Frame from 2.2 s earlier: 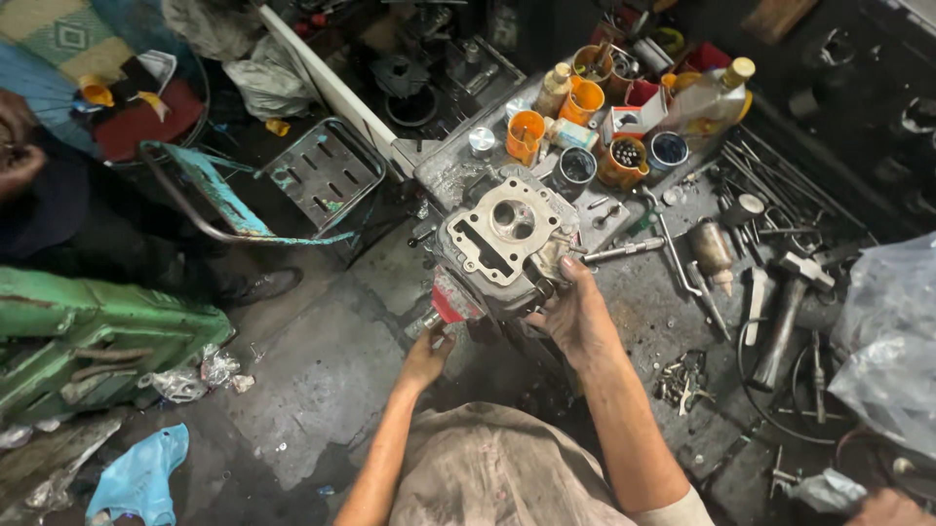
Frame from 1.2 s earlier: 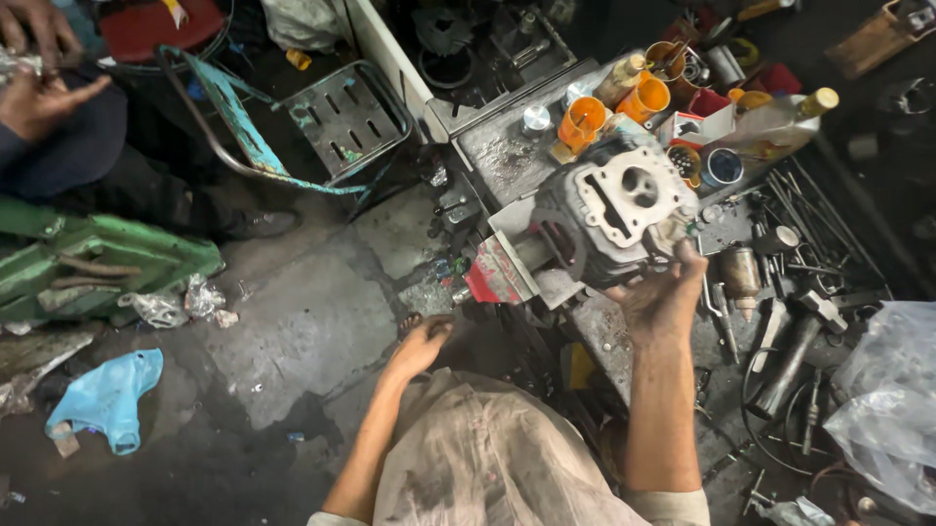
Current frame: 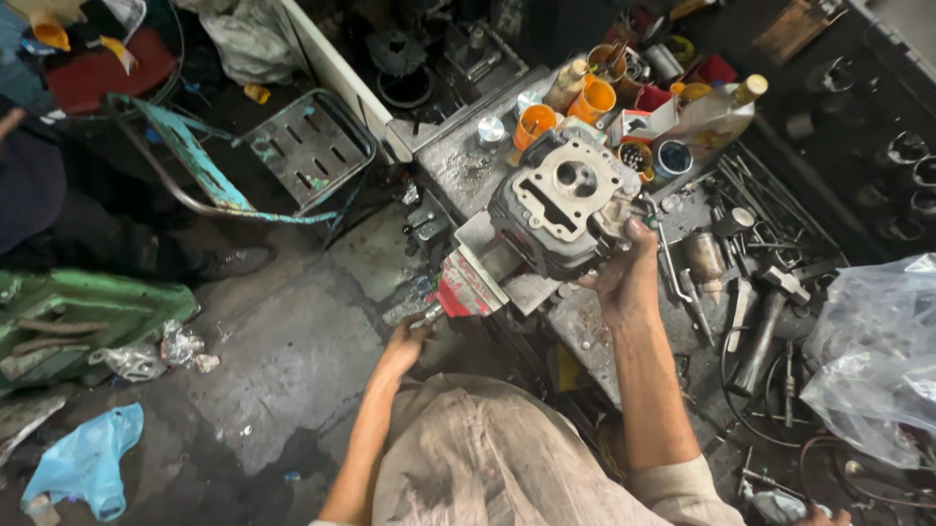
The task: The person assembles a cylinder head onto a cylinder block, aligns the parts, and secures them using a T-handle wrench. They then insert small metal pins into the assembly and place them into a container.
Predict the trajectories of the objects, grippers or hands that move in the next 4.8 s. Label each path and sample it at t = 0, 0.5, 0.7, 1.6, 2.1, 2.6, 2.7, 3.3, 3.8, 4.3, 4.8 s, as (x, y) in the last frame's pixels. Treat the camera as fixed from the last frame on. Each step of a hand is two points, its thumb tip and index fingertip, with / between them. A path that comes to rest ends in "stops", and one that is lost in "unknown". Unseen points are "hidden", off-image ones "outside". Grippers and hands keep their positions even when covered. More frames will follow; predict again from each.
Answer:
grey finned metal cylinder head: (565, 196) (529, 339) (490, 394) (387, 349) (419, 315) (444, 299) (444, 299) (452, 301) (439, 297) (445, 291) (456, 271)
left hand: (428, 321)/(425, 312) (382, 258)/(437, 264) (435, 296)/(483, 324) (329, 342)/(388, 303) (341, 311)/(394, 274) (368, 327)/(406, 296) (370, 329)/(405, 300) (383, 327)/(402, 305) (370, 318)/(399, 293) (379, 309)/(404, 293) (396, 272)/(390, 237)
right hand: (634, 224)/(606, 203) (584, 257)/(549, 264) (521, 282)/(484, 304) (466, 366)/(449, 329) (505, 309)/(490, 276) (514, 290)/(503, 268) (513, 286)/(504, 262) (520, 286)/(503, 263) (508, 286)/(498, 264) (514, 279)/(497, 258) (527, 259)/(519, 243)

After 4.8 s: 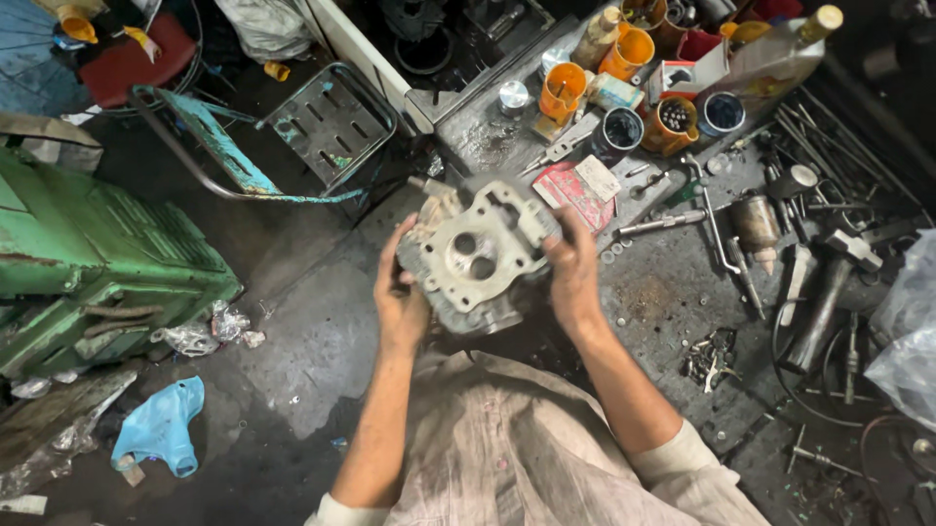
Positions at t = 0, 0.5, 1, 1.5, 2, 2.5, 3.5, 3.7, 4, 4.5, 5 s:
grey finned metal cylinder head: (480, 254) (565, 190) (552, 209) (541, 217) (536, 227) (534, 222) (548, 219) (551, 218) (552, 217) (552, 213) (544, 221)
steel vise handle rod: hidden hidden hidden hidden (442, 314) (478, 340) (433, 272) (493, 349) (425, 263) (418, 254) (420, 266)
left hand: (416, 259)/(410, 221) (512, 214)/(491, 166) (498, 229)/(482, 183) (426, 254)/(432, 241) (458, 312)/(460, 303) (482, 345)/(430, 293) (422, 260)/(393, 223) (497, 355)/(457, 312) (403, 236)/(343, 206) (405, 233)/(348, 193) (416, 257)/(356, 214)
right hand: (555, 239)/(546, 220) (636, 158)/(614, 142) (625, 182)/(607, 170) (622, 203)/(612, 173) (590, 257)/(609, 240) (586, 253)/(549, 233) (614, 253)/(564, 233) (609, 250)/(568, 222) (609, 251)/(565, 219) (605, 250)/(556, 222) (602, 253)/(555, 227)

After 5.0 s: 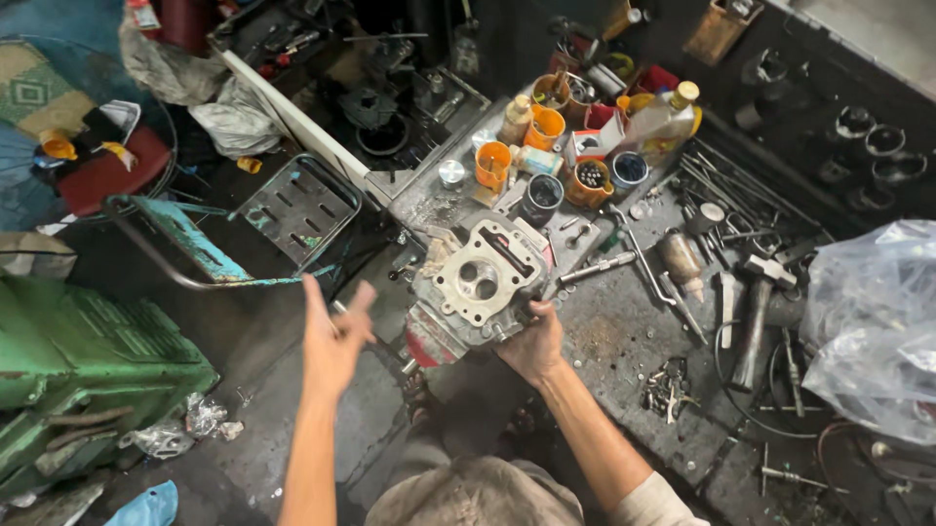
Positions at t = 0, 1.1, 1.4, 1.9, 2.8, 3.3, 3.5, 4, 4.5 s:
grey finned metal cylinder head: (481, 279) (462, 329) (463, 319) (468, 303) (487, 314) (489, 286) (482, 294) (463, 320) (467, 315)
steel vise handle rod: (373, 335) (431, 427) (362, 342) (374, 364) (359, 333) (428, 397) (438, 420) (396, 396) (363, 345)
left hand: (367, 326)/(309, 293) (440, 433)/(427, 397) (346, 333)/(318, 308) (353, 377)/(288, 347) (346, 326)/(298, 292) (435, 405)/(402, 372) (446, 438)/(387, 393) (409, 384)/(397, 366) (341, 326)/(283, 306)
right hand: (534, 303)/(494, 284) (527, 349)/(500, 331) (526, 338)/(499, 322) (525, 328)/(497, 311) (542, 330)/(515, 303) (536, 314)/(500, 291) (530, 319)/(499, 292) (526, 335)/(496, 318) (527, 330)/(494, 315)

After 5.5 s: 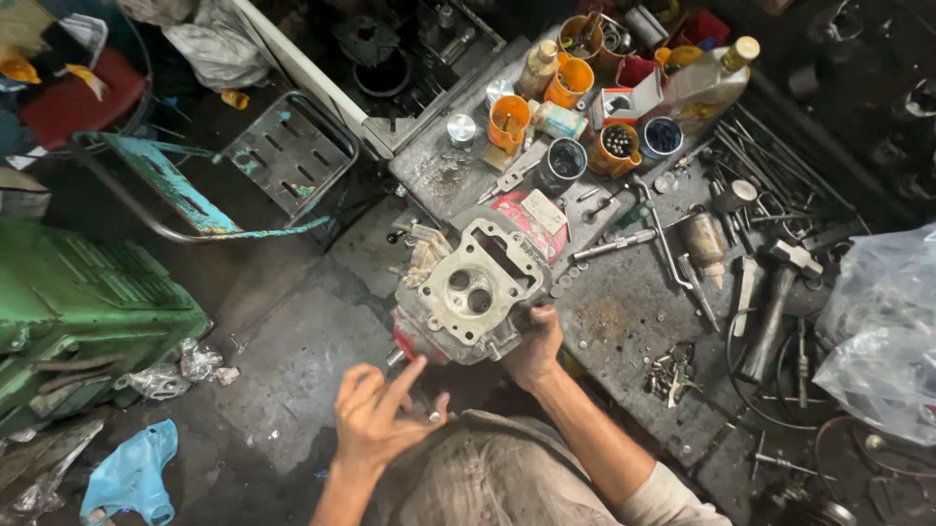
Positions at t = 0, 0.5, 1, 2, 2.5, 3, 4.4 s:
grey finned metal cylinder head: (475, 286) (477, 276) (479, 269) (464, 315) (460, 330) (457, 335) (476, 274)
steel vise handle rod: (417, 390) (361, 328) (375, 353) (365, 357) (343, 367) (340, 368) (406, 354)
left hand: (435, 397)/(417, 364) (344, 285)/(322, 270) (335, 318)/(342, 309) (345, 336)/(363, 338) (370, 347)/(370, 319) (368, 337)/(376, 329) (441, 340)/(450, 338)
right hand: (535, 309)/(498, 285) (535, 299)/(503, 276) (538, 296)/(504, 270) (523, 335)/(494, 297) (529, 349)/(496, 323) (534, 354)/(490, 327) (537, 302)/(500, 290)

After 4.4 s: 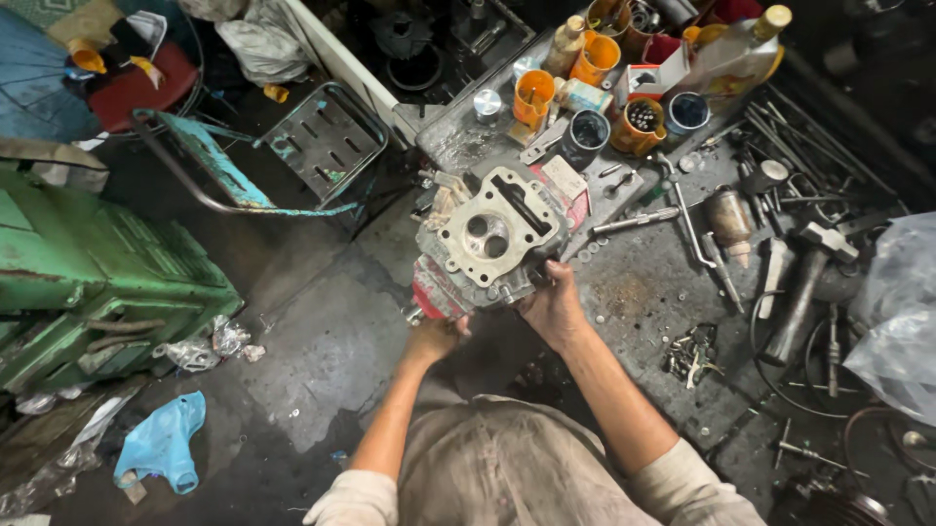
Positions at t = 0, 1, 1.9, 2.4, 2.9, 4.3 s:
steel vise handle rod: (421, 321) (421, 320) (416, 317) (386, 279) (429, 320) (420, 316)
left hand: (456, 309)/(465, 309) (463, 306)/(468, 309) (460, 293)/(467, 289) (328, 227)/(383, 223) (478, 334)/(480, 316) (460, 267)/(469, 262)
right hand: (551, 266)/(516, 257) (546, 266)/(582, 251) (527, 239)/(564, 189) (527, 200)/(540, 179) (529, 198)/(546, 169) (533, 201)/(550, 172)

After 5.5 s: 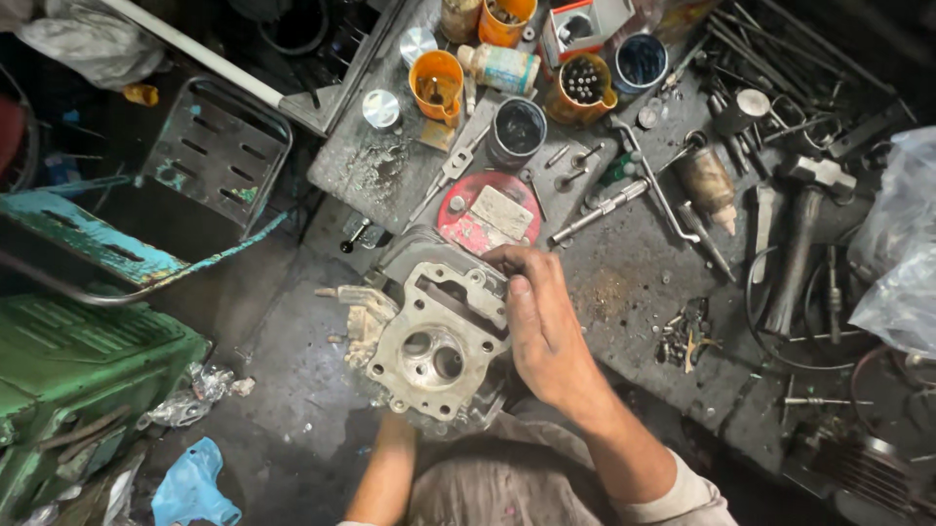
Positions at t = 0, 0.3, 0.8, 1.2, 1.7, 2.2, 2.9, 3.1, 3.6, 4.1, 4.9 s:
grey finned metal cylinder head: (437, 338) (437, 334) (444, 331) (443, 329) (448, 325) (450, 291) (457, 289) (453, 289) stops
steel vise handle rod: hidden hidden (320, 347) (332, 343) (416, 419) (420, 415) (382, 351) (398, 372) (419, 412) (399, 366) (347, 387)
left hand: (401, 320)/(430, 323) (290, 421)/(283, 410) (342, 290)/(352, 293) (248, 299)/(284, 292) (552, 458)/(536, 437) (550, 447)/(535, 421) (414, 306)/(428, 308) (392, 297)/(425, 290) (529, 459)/(525, 443) (408, 290)/(439, 300) (317, 347)/(294, 368)
right hand: (520, 280)/(497, 255) (519, 281)/(496, 261) (524, 278)/(503, 257) (531, 266)/(509, 250) (454, 271)/(467, 212) (457, 244)/(480, 189) (463, 241)/(487, 183) (460, 241)/(483, 183) stops

